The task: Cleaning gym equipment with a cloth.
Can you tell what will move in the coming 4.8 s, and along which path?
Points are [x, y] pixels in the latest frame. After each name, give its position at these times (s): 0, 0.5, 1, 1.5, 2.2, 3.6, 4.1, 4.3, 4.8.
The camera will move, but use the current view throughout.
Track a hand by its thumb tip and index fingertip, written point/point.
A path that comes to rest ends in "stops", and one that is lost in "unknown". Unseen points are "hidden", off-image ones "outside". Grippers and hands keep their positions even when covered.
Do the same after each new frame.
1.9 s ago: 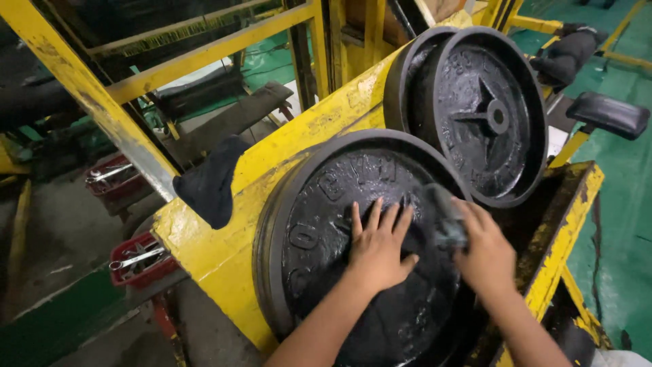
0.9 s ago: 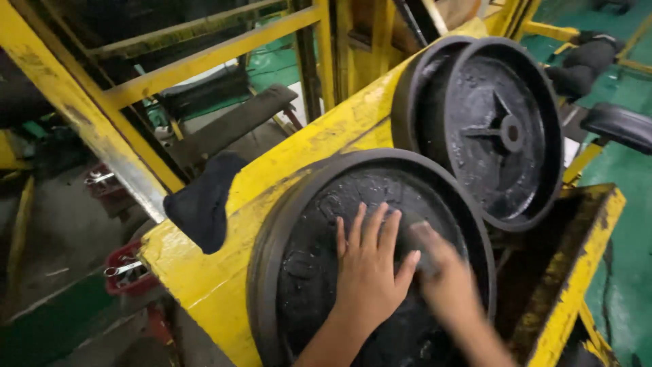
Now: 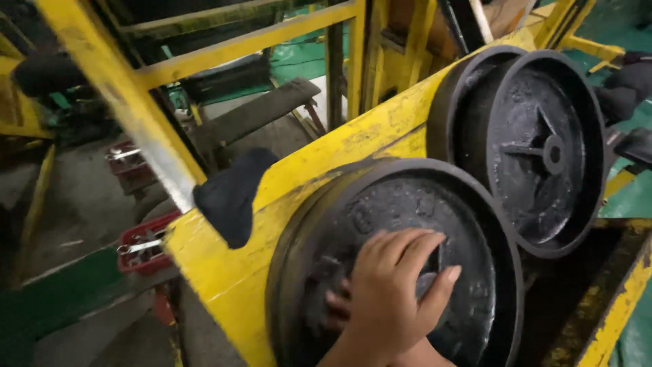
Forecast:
gray cleaning cloth: [321, 301] [339, 307] [265, 332] [264, 259] [467, 185] [518, 334] outside [369, 341] outside
left hand: [451, 267]/[434, 232] [277, 311]/[256, 274] [213, 319]/[229, 283] [284, 286]/[255, 248] [362, 234]/[365, 172] [410, 332]/[426, 300] outside outside/[268, 350] outside/[303, 361]
right hand: [365, 361]/[347, 338] [352, 328]/[336, 294] [291, 357]/[251, 332] [271, 284]/[257, 245] [460, 208]/[476, 174] [498, 345]/[502, 325] outside outside/[368, 350] outside

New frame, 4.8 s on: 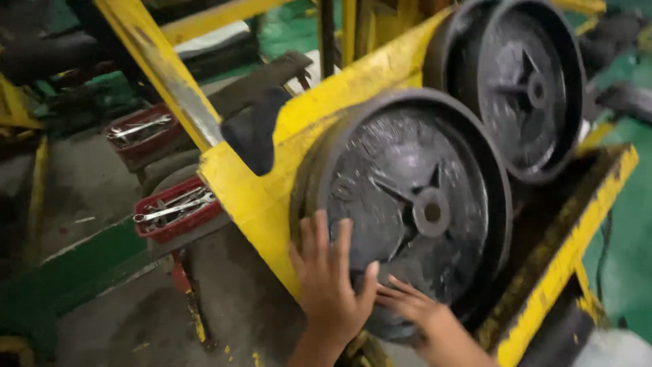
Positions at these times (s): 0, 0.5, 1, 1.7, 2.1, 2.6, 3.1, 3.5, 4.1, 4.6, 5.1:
gray cleaning cloth: [385, 311] [455, 268] [502, 214] [422, 269] [391, 267] [473, 250] [465, 308] [503, 284] [497, 185] [462, 292] [423, 297]
left hand: [373, 263]/[340, 221] [430, 256]/[424, 231] [426, 250]/[423, 227] [410, 253]/[414, 236] [412, 250]/[413, 230] [432, 252]/[428, 233] [457, 271]/[458, 244] [458, 268]/[458, 236] [488, 255]/[487, 214] [493, 246]/[488, 215] [356, 260]/[345, 232]
right hand: [414, 329]/[384, 293] [473, 286]/[475, 260] [478, 237]/[499, 202] [427, 269]/[420, 226] [389, 291]/[381, 265] [486, 258]/[490, 252] [494, 318]/[467, 292] [474, 286]/[473, 287] [517, 201]/[519, 175] [450, 305]/[451, 280] [459, 322]/[429, 267]

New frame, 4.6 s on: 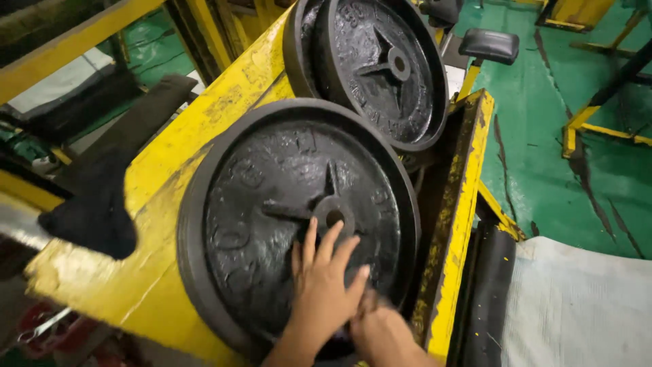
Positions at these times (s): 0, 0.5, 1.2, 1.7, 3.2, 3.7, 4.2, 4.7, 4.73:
gray cleaning cloth: [373, 304] [321, 344] [214, 342] [136, 220] hidden [368, 180] [399, 158] [400, 240] [400, 247]
left hand: [366, 271]/[356, 238] outside/[191, 330] outside [143, 365]/[149, 335] [350, 244]/[341, 224] [368, 222]/[358, 176] [375, 238]/[363, 187] [369, 228]/[360, 185] [370, 228]/[361, 186]
right hand: [365, 322]/[361, 295] [362, 356]/[317, 311] outside [165, 245]/[128, 221] unknown

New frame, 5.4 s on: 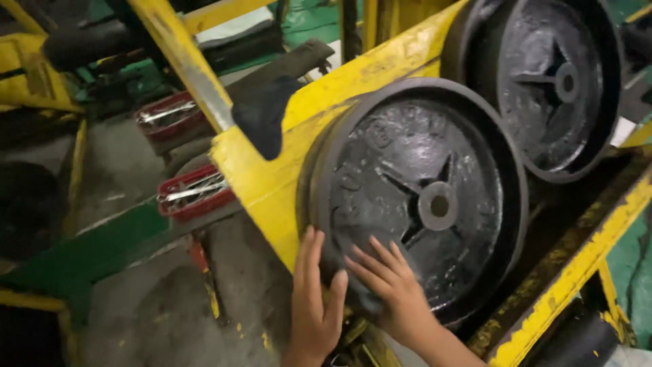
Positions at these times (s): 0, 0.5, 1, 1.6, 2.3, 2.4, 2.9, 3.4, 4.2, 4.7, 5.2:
gray cleaning cloth: [361, 283] [304, 249] outside outside outside outside [507, 346] [563, 306] [610, 273] [636, 210] outside
left hand: [334, 268]/[314, 233] [289, 308]/[286, 284] outside/[271, 355] outside outside outside [501, 359]/[492, 314] outside/[560, 304] [651, 307]/[588, 262] [630, 251]/[592, 225] outside/[636, 168]
right hand: [378, 289]/[351, 254] [313, 286]/[289, 255] outside/[293, 355] outside outside outside outside/[503, 341] [552, 338]/[570, 292] [612, 293]/[613, 256] [626, 220]/[639, 191] [646, 183]/outside

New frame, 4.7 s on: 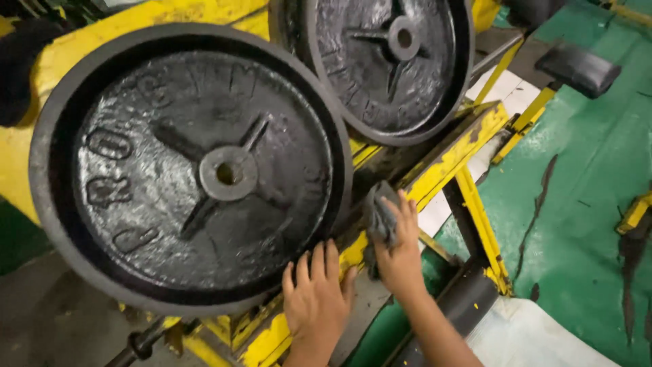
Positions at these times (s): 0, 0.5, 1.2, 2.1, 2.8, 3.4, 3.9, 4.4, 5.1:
gray cleaning cloth: [381, 219] [431, 164] [477, 112] [474, 119] [472, 134] [470, 98] [444, 116] outside [368, 11]
left hand: [355, 267]/[327, 238] [418, 224]/[400, 169] [441, 184]/[439, 133] [454, 175]/[457, 124] [445, 180]/[450, 133] [436, 169]/[441, 139] [412, 149]/[407, 116] [382, 5]/outside [373, 28]/[341, 7]
right hand: [374, 229]/[383, 198] [424, 182]/[435, 152] [474, 138]/[484, 103] [465, 143]/[480, 108] [467, 147]/[481, 118] [461, 110]/[466, 82] [452, 123]/[453, 104] [383, 30]/outside [368, 37]/[348, 16]

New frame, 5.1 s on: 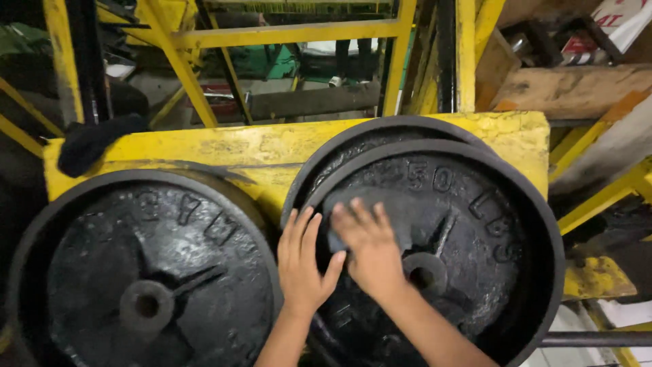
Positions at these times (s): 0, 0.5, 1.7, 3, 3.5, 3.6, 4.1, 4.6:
gray cleaning cloth: [372, 220] [386, 323] outside [497, 326] [404, 200] [392, 205] [390, 203] [357, 172]
left hand: [345, 251]/[318, 215] [344, 266]/[334, 241] outside/[546, 355] [477, 346]/[495, 316] [334, 185]/[319, 158] [315, 181]/[294, 151] [310, 188]/[280, 154] [293, 203]/[266, 170]
right hand: [359, 244]/[343, 216] [394, 359]/[358, 335] outside [510, 337]/[520, 310] [483, 211]/[537, 180] [412, 227]/[450, 181] [388, 213]/[394, 200] [351, 186]/[356, 173]

